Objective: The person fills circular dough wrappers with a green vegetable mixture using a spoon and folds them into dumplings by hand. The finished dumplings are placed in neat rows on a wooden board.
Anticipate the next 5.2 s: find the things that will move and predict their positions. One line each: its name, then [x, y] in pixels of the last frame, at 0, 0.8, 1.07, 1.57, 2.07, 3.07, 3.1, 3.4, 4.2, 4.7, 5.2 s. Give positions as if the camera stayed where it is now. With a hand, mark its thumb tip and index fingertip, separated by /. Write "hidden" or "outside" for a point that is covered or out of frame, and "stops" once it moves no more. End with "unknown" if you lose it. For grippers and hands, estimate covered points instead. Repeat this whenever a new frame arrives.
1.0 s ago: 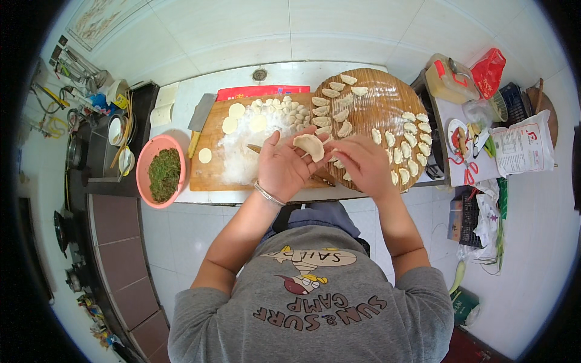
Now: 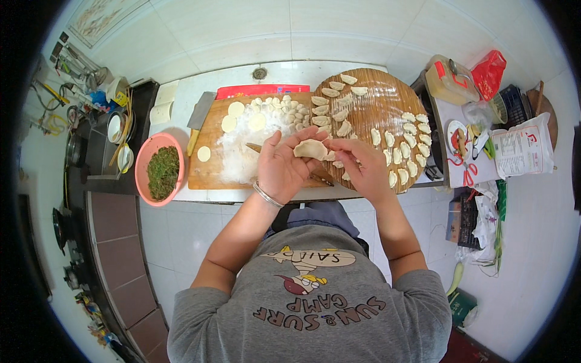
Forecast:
folded dumpling: [310, 149] [311, 151] [316, 154] [317, 158] [320, 162] [326, 162] [326, 162] [326, 163] [323, 150] [329, 151] [337, 151]
left hand: [277, 130]/[316, 128] [291, 134]/[317, 129] [293, 133]/[321, 131] [301, 134]/[324, 135] [314, 134]/[331, 136] [324, 137]/[344, 150] [325, 137]/[345, 151] [320, 136]/[342, 150] [297, 129]/[334, 131] [307, 132]/[338, 133] [314, 131]/[345, 133]
right hand: [338, 154]/[335, 142] [335, 157]/[332, 149] [332, 159]/[330, 153] [336, 158]/[332, 154] [339, 157]/[337, 152] [341, 157]/[339, 152] [340, 157]/[339, 151] [345, 155]/[344, 149] [341, 148]/[343, 144] [339, 149]/[341, 145] [354, 146]/[353, 139]

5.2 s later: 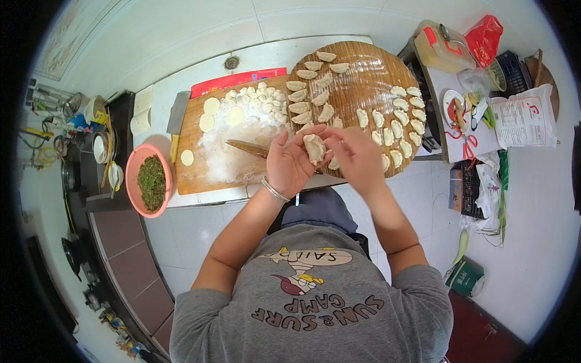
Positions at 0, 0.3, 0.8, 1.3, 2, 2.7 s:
folded dumpling: [314, 148] [336, 150] [346, 109] hidden hidden hidden
round dough wrapper: [187, 158] [187, 158] [187, 158] [187, 158] [198, 155] [149, 225]
left hand: [285, 129]/[322, 125] [321, 138]/[338, 135] [298, 143]/[313, 143] [223, 166]/[227, 165] [200, 155]/[199, 158] [158, 223]/[159, 217]
right hand: [331, 142]/[331, 133] [329, 154]/[337, 140] [343, 112]/[353, 110] [305, 112]/[313, 100] [233, 171]/[236, 163] [166, 194]/[167, 188]

